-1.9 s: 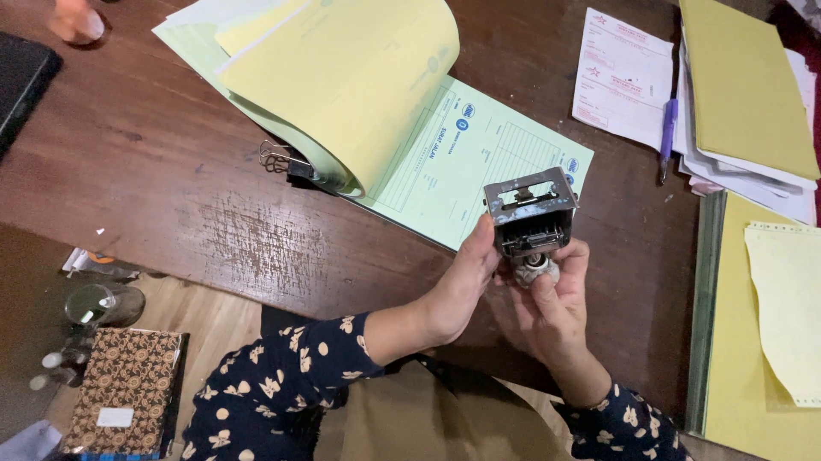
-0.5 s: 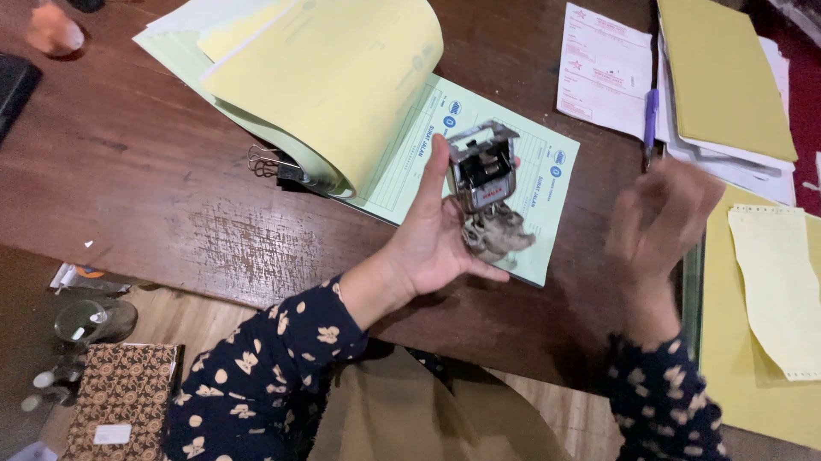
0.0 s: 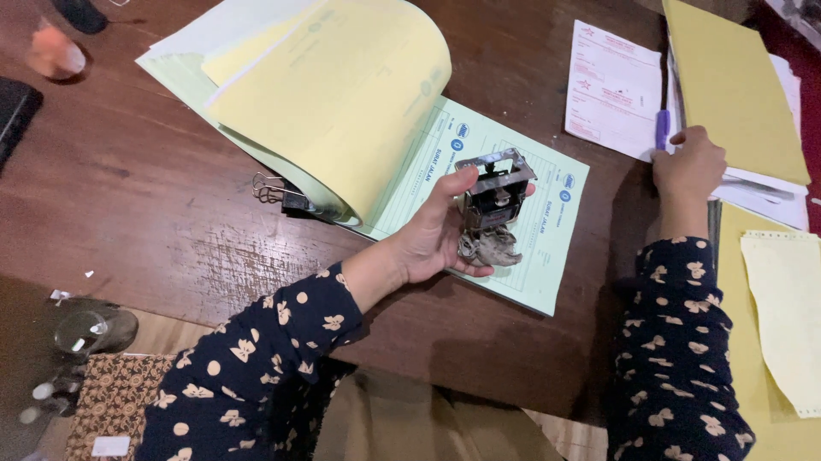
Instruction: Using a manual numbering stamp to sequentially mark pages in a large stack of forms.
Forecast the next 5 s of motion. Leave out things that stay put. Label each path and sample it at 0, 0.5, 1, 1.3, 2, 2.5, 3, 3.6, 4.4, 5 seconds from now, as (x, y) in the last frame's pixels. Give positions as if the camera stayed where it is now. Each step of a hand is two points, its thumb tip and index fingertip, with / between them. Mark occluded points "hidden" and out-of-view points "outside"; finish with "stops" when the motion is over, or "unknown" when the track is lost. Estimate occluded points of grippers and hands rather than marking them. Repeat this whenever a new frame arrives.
metal numbering stamp: (493, 207) (472, 193) stops
purple pen: (662, 134) (687, 137) (509, 244) (503, 240) (514, 252) (520, 238) (515, 236) (522, 252) (484, 244) (535, 252)
left hand: (470, 171)/(523, 185) (444, 158)/(504, 179) (438, 153)/(502, 174) (438, 144)/(496, 192) (436, 142)/(495, 187) (433, 150)/(501, 181) (435, 152)/(501, 182) (434, 146)/(502, 183) (435, 152)/(499, 180) (431, 150)/(510, 177)
right hand: (657, 154)/(676, 144) (740, 143)/(730, 127) (494, 237)/(512, 235) (479, 238)/(501, 231) (494, 249)/(509, 239) (493, 232)/(514, 222) (489, 228)/(508, 220) (504, 257)/(522, 241) (460, 237)/(480, 228) (516, 247)/(535, 236)

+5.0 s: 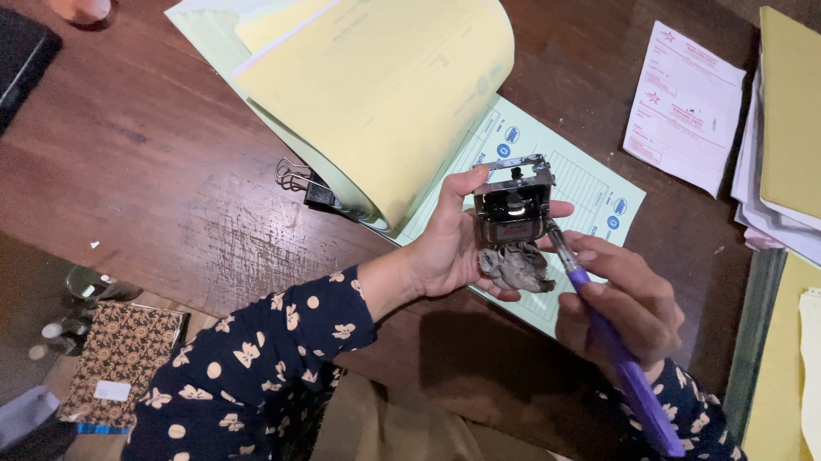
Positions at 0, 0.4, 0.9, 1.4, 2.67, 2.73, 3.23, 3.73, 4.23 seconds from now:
metal numbering stamp: (513, 220) (513, 224) (513, 224) (514, 224) (511, 218) (512, 214) (514, 212) (536, 226) (533, 233)
purple pen: (608, 333) (580, 329) (578, 329) (578, 328) (591, 334) (587, 349) (553, 319) outside (689, 158)
left hand: (482, 168)/(566, 208) (485, 175)/(571, 217) (486, 176)/(569, 216) (488, 178)/(570, 216) (482, 170)/(561, 206) (480, 169)/(558, 203) (485, 163)/(547, 214) (541, 278)/(549, 197) (549, 300)/(527, 192)
right hand: (568, 299)/(594, 293) (537, 291)/(563, 284) (538, 295)/(559, 285) (537, 292)/(560, 284) (551, 306)/(573, 293) (546, 315)/(567, 300) (506, 283)/(530, 279) outside/(770, 195) (697, 168)/(709, 147)

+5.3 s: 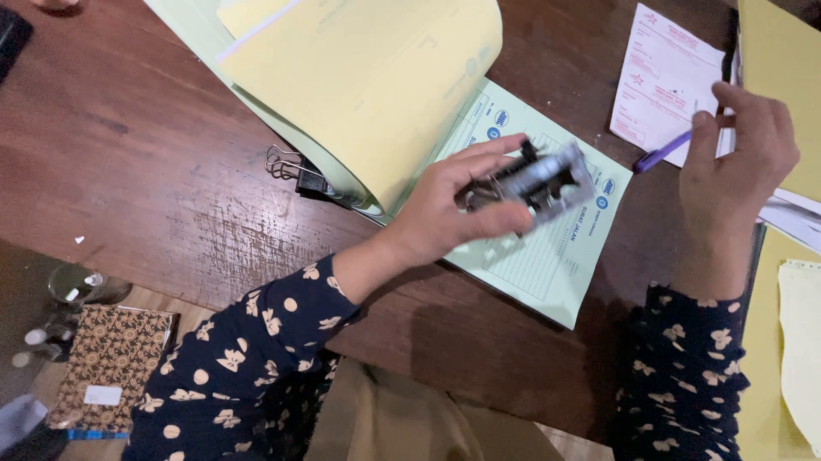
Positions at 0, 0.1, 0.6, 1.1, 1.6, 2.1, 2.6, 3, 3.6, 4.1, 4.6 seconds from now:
metal numbering stamp: (532, 186) (515, 162) (568, 227) (618, 194) (654, 190) (613, 199) (729, 200) (704, 195) (545, 199) (552, 220) (545, 220)
left hand: (515, 214)/(534, 159) (483, 164)/(534, 149) (496, 173)/(557, 268) unknown
right hand: (703, 115)/(714, 93) (683, 132)/(703, 95) (565, 236)/(587, 222) (636, 153)/(659, 158) (709, 109)/(708, 155) (674, 115)/(676, 147) outside/(818, 182) outside/(799, 174) (587, 196)/(562, 199) (604, 202)/(558, 199) (593, 201)/(550, 197)

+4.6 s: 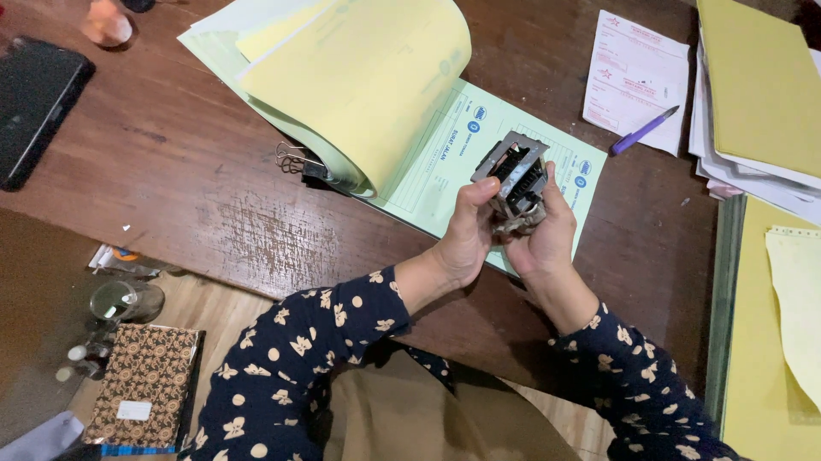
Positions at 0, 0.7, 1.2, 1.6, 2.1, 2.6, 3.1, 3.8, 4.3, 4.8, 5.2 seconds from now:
metal numbering stamp: (516, 182) (515, 181) (515, 181) (517, 181) (518, 181) (524, 183) (518, 178) (595, 158) (655, 152) (673, 150) (699, 156)
left hand: (486, 181)/(532, 193) (480, 173)/(541, 201) (475, 174)/(538, 192) (476, 179)/(534, 206) (478, 178)/(532, 208) (497, 182)/(541, 206) (476, 163)/(546, 178) unknown
right hand: (555, 161)/(519, 162) (557, 162)/(523, 162) (557, 162)/(521, 159) (558, 160)/(524, 161) (560, 160)/(526, 163) (561, 158)/(525, 161) (567, 156)/(533, 159) (604, 108)/(645, 111) (727, 65)/(733, 135) (781, 59)/(764, 127) outside/(787, 117)

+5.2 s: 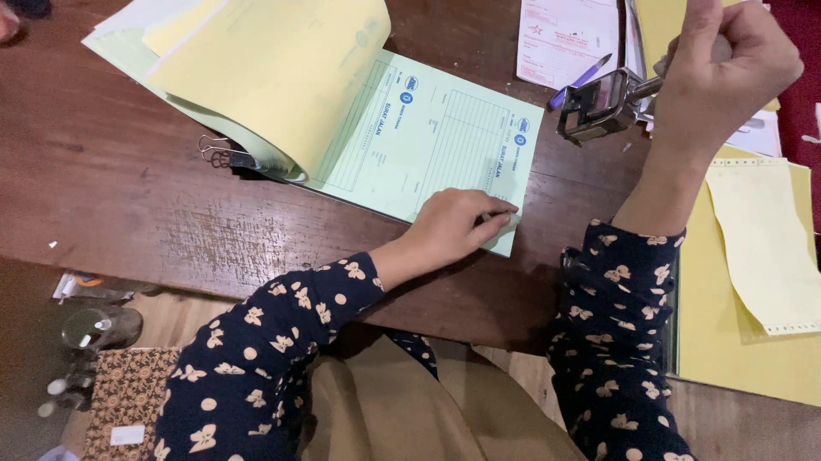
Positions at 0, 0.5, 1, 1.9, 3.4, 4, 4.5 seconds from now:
metal numbering stamp: (613, 101) (519, 124) (509, 130) (540, 106) (513, 125) (524, 120) (528, 113)
left hand: (509, 224)/(511, 215) (483, 219)/(494, 177) (502, 251)/(497, 228) (477, 220)/(472, 209) (501, 247)/(497, 230) (488, 218)/(473, 222) (502, 248)/(501, 224)
right hand: outside/(687, 50) (542, 30)/(551, 71) (535, 43)/(546, 75) (587, 11)/(595, 62) (540, 40)/(549, 73) (563, 24)/(565, 67) (563, 26)/(568, 78)

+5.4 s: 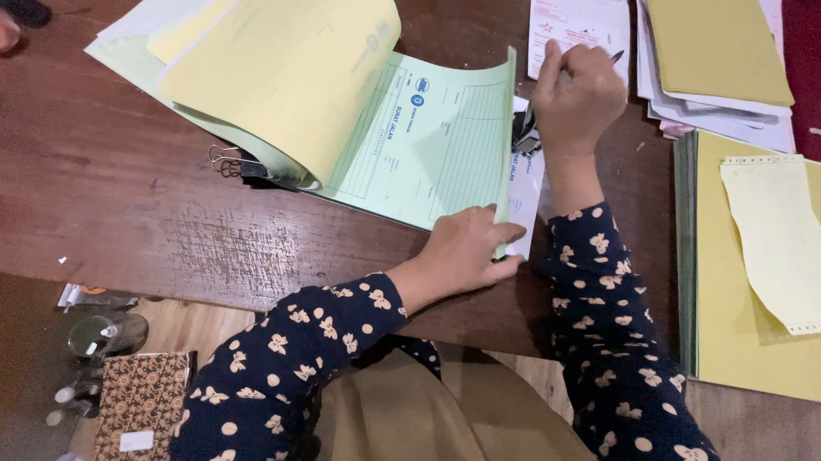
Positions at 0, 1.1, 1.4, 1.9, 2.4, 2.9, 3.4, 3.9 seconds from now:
metal numbering stamp: (527, 128) (582, 97) (539, 126) (595, 90) (530, 125) (545, 117) (658, 140) (674, 133)
left hand: (516, 245)/(520, 227) (520, 229)/(517, 228) (504, 219)/(512, 188) (521, 229)/(515, 228) (503, 220)/(486, 228) (515, 250)/(519, 229) (480, 195)/(466, 195) (114, 34)/(126, 29)
right hand: (557, 38)/(563, 72) (644, 0)/(635, 52) (570, 27)/(571, 69) outside/(650, 50) (560, 39)/(565, 72) (588, 26)/(588, 74) (713, 66)/(713, 95) (459, 61)/(465, 86)

